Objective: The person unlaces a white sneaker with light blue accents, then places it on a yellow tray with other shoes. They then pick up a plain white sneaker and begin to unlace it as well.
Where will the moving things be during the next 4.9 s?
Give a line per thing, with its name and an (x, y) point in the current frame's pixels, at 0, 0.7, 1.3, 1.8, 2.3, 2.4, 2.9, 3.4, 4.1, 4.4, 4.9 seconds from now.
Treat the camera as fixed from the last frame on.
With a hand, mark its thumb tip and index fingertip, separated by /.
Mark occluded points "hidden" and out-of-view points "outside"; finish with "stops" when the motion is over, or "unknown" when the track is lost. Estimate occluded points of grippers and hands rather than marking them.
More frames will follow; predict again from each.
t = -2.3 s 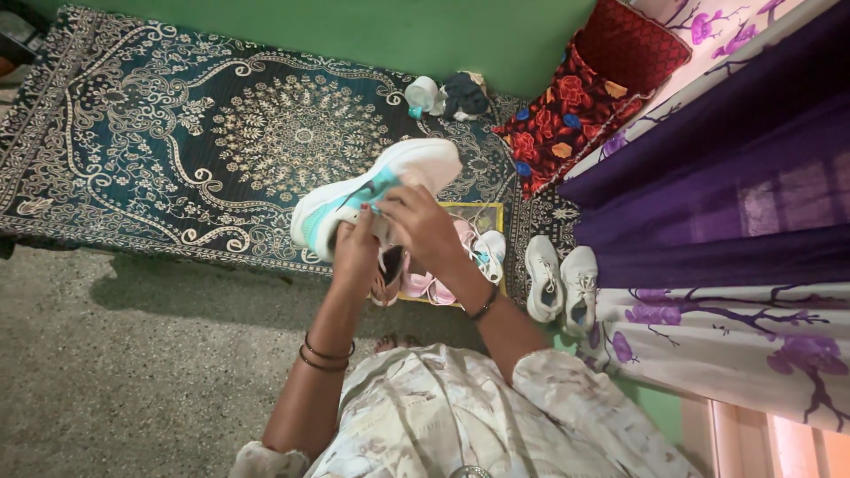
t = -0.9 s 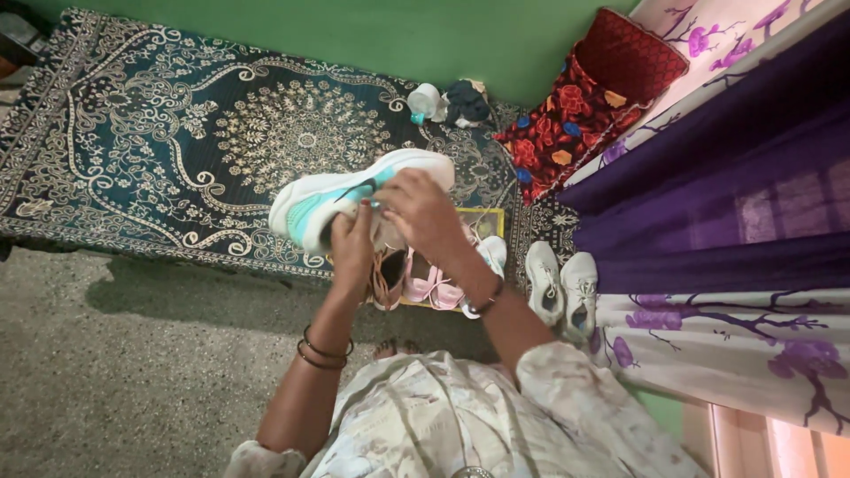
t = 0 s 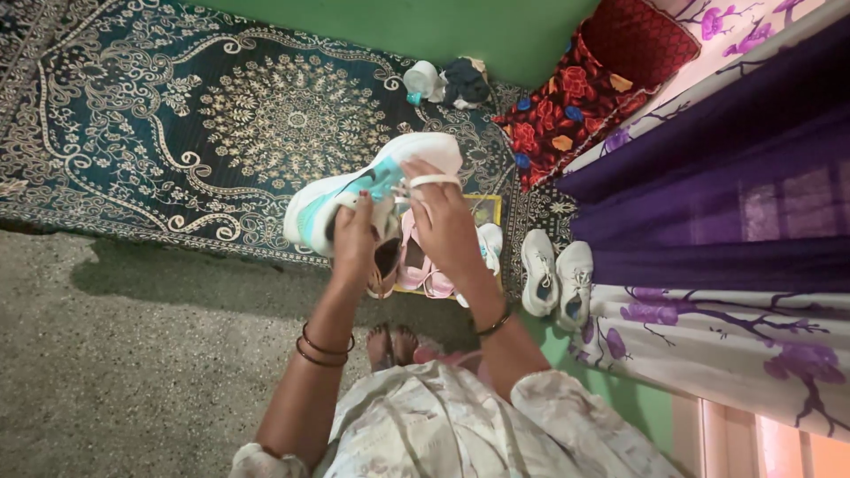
white sneaker with light blue accents: (372, 189) (381, 200) (368, 199) (377, 199) (377, 201) (377, 195) (371, 148) (375, 136) (406, 137) (406, 136) (403, 151)
white shoelace: (428, 181) (396, 209) (389, 225) (420, 194) (410, 218) (401, 219) (409, 177) (400, 198) (424, 168) (413, 169) (416, 167)
left hand: (365, 192)/(381, 196) (355, 210)/(367, 208) (349, 212)/(363, 217) (367, 207)/(376, 213) (354, 207)/(364, 205) (350, 201)/(362, 197) (349, 160)/(365, 164) (345, 150)/(359, 149) (369, 159)/(391, 152) (369, 162)/(389, 154) (371, 167)/(381, 162)
right hand: (413, 201)/(415, 177) (393, 223)/(400, 221) (394, 223)/(398, 231) (437, 190)/(444, 181) (426, 237)/(433, 228) (424, 227)/(432, 228) (441, 198)/(420, 192) (445, 237)/(410, 243) (419, 187)/(423, 176) (425, 193)/(419, 181) (446, 192)/(448, 177)

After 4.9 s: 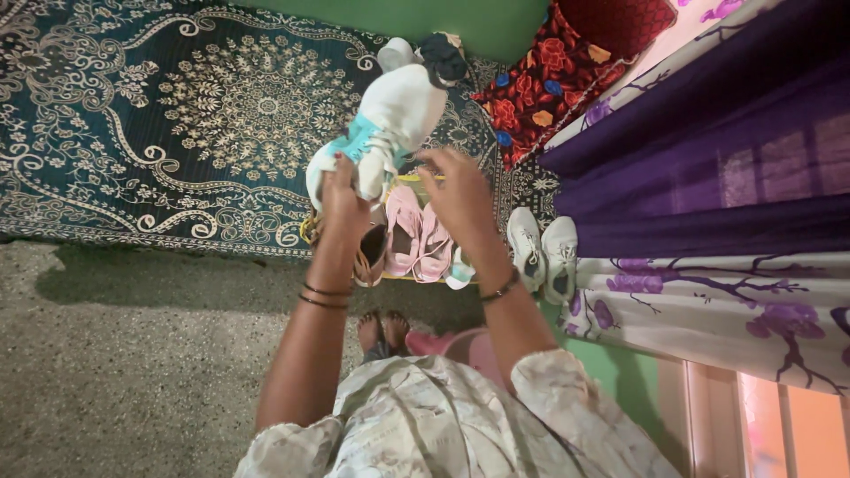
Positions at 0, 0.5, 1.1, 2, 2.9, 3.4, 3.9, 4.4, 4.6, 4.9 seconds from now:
white sneaker with light blue accents: (376, 137) (372, 149) (323, 155) (343, 170) (350, 161) (352, 157) (301, 133) (309, 147) (314, 147) (302, 152)
white shoelace: (390, 154) (393, 155) (338, 253) (372, 175) (368, 199) (380, 234) (361, 197) (334, 182) (334, 184) (332, 155)
left hand: (343, 156)/(353, 150) (349, 158)/(366, 162) (299, 181)/(312, 171) (325, 180)/(343, 191) (315, 165)/(330, 163) (313, 150)/(330, 150) (273, 150)/(284, 149) (289, 162)/(300, 158) (293, 155)/(310, 158) (283, 156)/(303, 157)
right hand: (423, 179)/(425, 163) (390, 171)/(399, 167) (401, 333)/(393, 330) (392, 175)/(395, 168) (398, 192)/(370, 191) (417, 233)/(409, 261) (424, 280)/(417, 299) (372, 200)/(365, 173) (336, 166)/(327, 147) (350, 150)/(354, 141)

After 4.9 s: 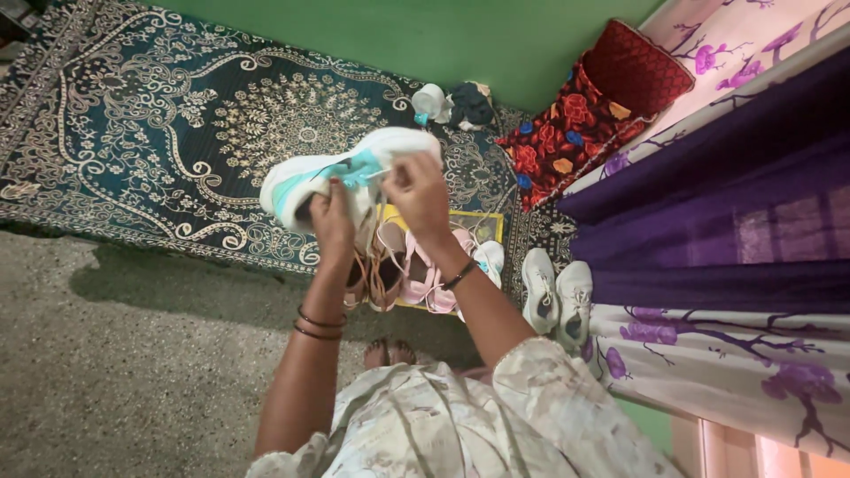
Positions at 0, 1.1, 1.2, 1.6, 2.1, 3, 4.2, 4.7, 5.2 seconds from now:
white sneaker with light blue accents: (348, 175) (294, 182) (303, 183) (306, 187) (308, 190) (328, 185) (330, 189) (356, 195) (328, 202)
white shoelace: (376, 179) (345, 185) (337, 198) (377, 164) (358, 177) (364, 195) (387, 175) (393, 199) (384, 197)
left hand: (332, 178)/(348, 180) (284, 180)/(311, 189) (298, 185)/(324, 195) (306, 190)/(329, 206) (312, 192)/(333, 209) (310, 193)/(329, 193) (324, 191)/(346, 199) (346, 197)/(367, 206) (317, 208)/(332, 215)
right hand: (393, 177)/(397, 169) (387, 172)/(385, 158) (349, 193)/(344, 177) (425, 138)/(430, 133) (386, 156)/(382, 150) (364, 191)/(366, 182) (415, 169)/(413, 163) (400, 196)/(397, 175) (548, 154)/(549, 156)

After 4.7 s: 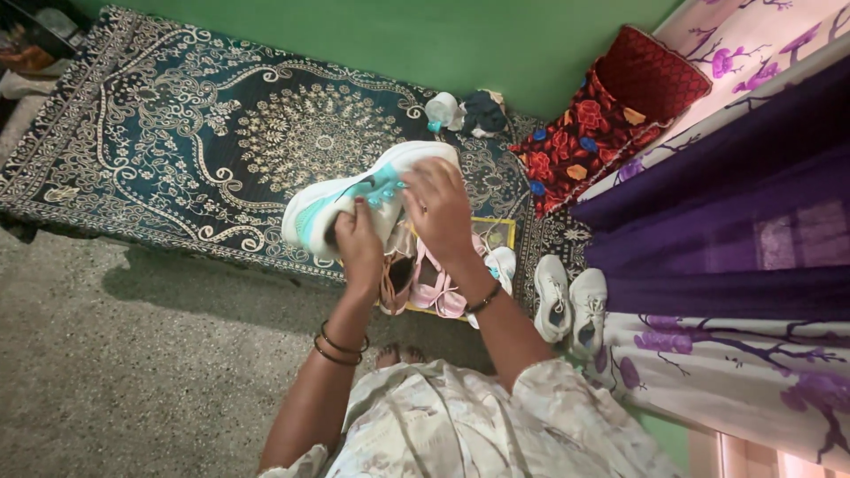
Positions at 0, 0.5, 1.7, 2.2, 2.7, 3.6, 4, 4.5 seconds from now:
white sneaker with light blue accents: (368, 197) (341, 204) (342, 200) (351, 206) (356, 199) (312, 187) (338, 180) (354, 182)
white shoelace: (402, 199) (396, 199) (387, 197) (390, 211) (386, 214) (399, 238) (404, 232) (400, 200)
left hand: (358, 198)/(378, 208) (330, 209)/(345, 217) (330, 206)/(347, 213) (338, 211)/(357, 215) (326, 201)/(344, 205) (285, 186)/(304, 188) (320, 193)/(330, 190) (325, 193)/(331, 186)
right hand: (410, 197)/(407, 176) (558, 158)/(559, 160) (407, 196)/(405, 180) (393, 209)/(400, 203) (399, 224)/(396, 230) (483, 294)/(472, 328) (431, 277)/(420, 273) (391, 209)/(400, 203)

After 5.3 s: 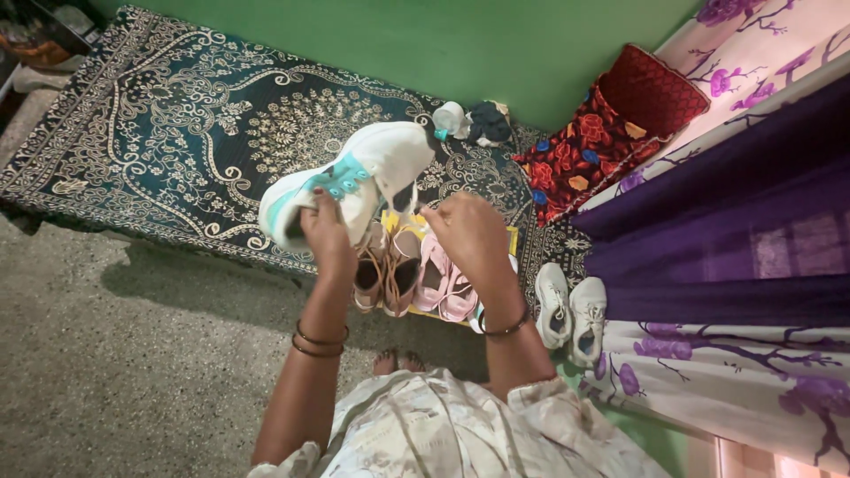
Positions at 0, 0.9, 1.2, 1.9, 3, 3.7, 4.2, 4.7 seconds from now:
white sneaker with light blue accents: (348, 182) (363, 182) (366, 208) (246, 231) (482, 270) (532, 307) (526, 311) (523, 307)
white shoelace: (405, 207) (391, 198) (381, 212) (494, 251) (471, 357) hidden hidden hidden
left hand: (320, 187)/(338, 190) (346, 194)/(361, 185) (366, 189)/(387, 196) (240, 205)/(252, 201) (462, 265)/(478, 257) (492, 319)/(505, 321) (463, 315)/(473, 320) (454, 358)/(471, 342)
right hand: (428, 214)/(445, 220) (395, 187)/(398, 186) (383, 203)/(389, 200) (734, 284)/(720, 287) (471, 342)/(473, 334) (531, 327)/(535, 333) (520, 335)/(525, 337) (529, 330)/(529, 334)

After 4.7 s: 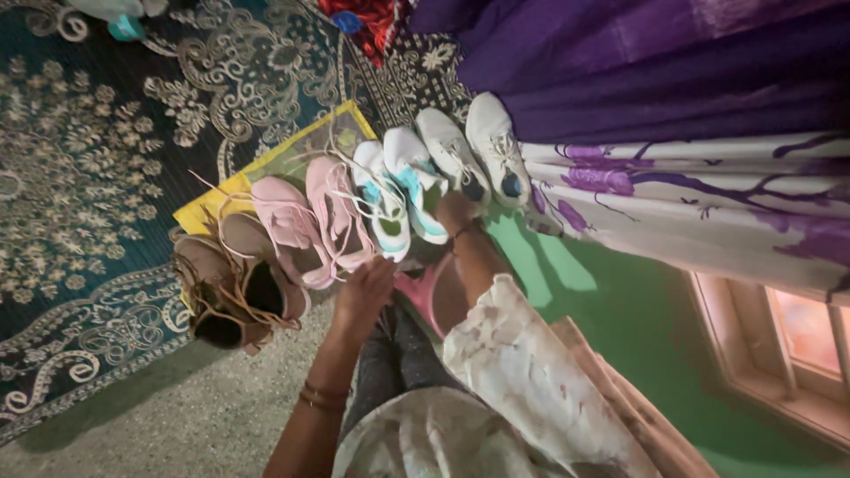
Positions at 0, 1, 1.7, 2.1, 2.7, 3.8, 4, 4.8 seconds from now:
white shoelace: hidden (420, 118) (419, 168) stops
plain white sneaker: (453, 155) (453, 155) (456, 147) (460, 157) (454, 139) (335, 138) (326, 152) (281, 166)
left hand: (382, 299)/(387, 270) (440, 129)/(442, 121) (390, 272)/(393, 265) (371, 283)/(377, 274) (385, 289)/(392, 280) (387, 232)/(380, 212) (371, 228)/(378, 221) (333, 263)/(323, 264)
right hand: (439, 203)/(443, 204) (485, 122)/(467, 114) (477, 170)/(490, 183) (479, 180)/(472, 193) (476, 180)/(469, 184) (404, 228)/(392, 208) (414, 213)/(390, 212) (388, 214)/(397, 175)

